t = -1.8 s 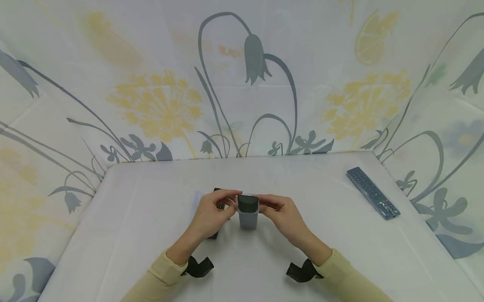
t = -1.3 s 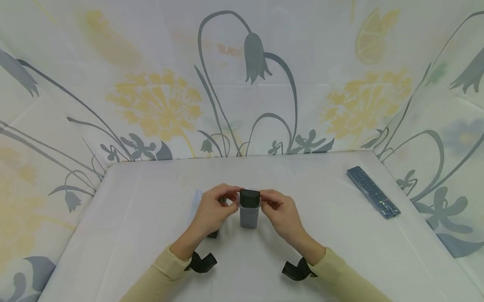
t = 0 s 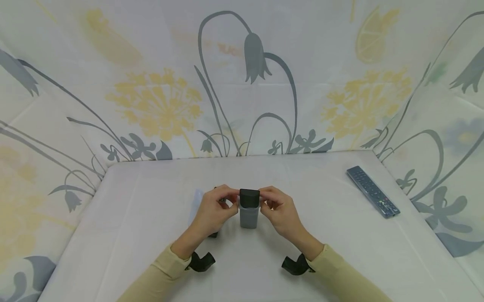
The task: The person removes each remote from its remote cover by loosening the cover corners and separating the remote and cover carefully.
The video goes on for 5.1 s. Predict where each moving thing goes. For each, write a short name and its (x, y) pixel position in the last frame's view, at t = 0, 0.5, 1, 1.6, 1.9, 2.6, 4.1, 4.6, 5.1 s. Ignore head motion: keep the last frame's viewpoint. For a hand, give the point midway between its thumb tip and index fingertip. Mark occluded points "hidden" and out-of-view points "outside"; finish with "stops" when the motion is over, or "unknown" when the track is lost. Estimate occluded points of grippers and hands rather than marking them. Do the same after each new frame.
left hand: (241, 199) (241, 201) (242, 202) (242, 203) (241, 203) (242, 206) (242, 210) stops
right hand: (259, 199) (259, 200) (260, 202) (260, 204) (260, 205) (259, 208) (258, 213) stops

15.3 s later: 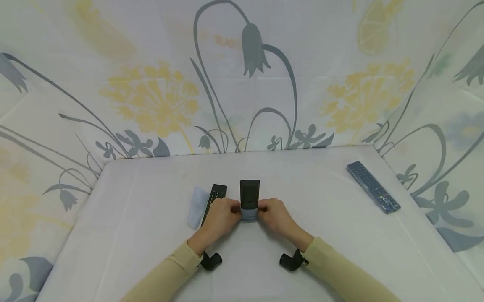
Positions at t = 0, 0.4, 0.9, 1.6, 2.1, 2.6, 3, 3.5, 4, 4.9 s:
black remote control: (250, 201) (249, 199) (249, 197) (253, 195) (250, 192) (249, 191) (252, 186) (259, 187) (265, 188) (265, 189)
translucent blue remote cover: (250, 215) (249, 214) (249, 214) (252, 209) (250, 207) (249, 207) (247, 204) (242, 201) (242, 200) (241, 197)
left hand: (244, 212) (243, 211) (242, 207) (250, 206) (249, 204) stops
right hand: (257, 210) (256, 211) (258, 208) (260, 204) (261, 201) (259, 198) (258, 195) (256, 195) (257, 189) (270, 182)

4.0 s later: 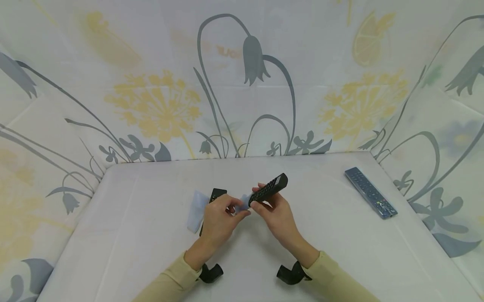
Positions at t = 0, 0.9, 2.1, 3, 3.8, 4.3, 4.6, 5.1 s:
black remote control: (264, 192) (265, 193) (267, 193) (270, 194) (264, 195) (262, 198) (262, 200) (265, 204)
translucent blue remote cover: (242, 204) (241, 201) (241, 202) (241, 201) (234, 199) stops
left hand: (248, 209) (246, 207) (234, 204) (232, 205) (228, 197) stops
right hand: (256, 193) (269, 186) (278, 184) (283, 187) (286, 184) (286, 189) (287, 192) (289, 199)

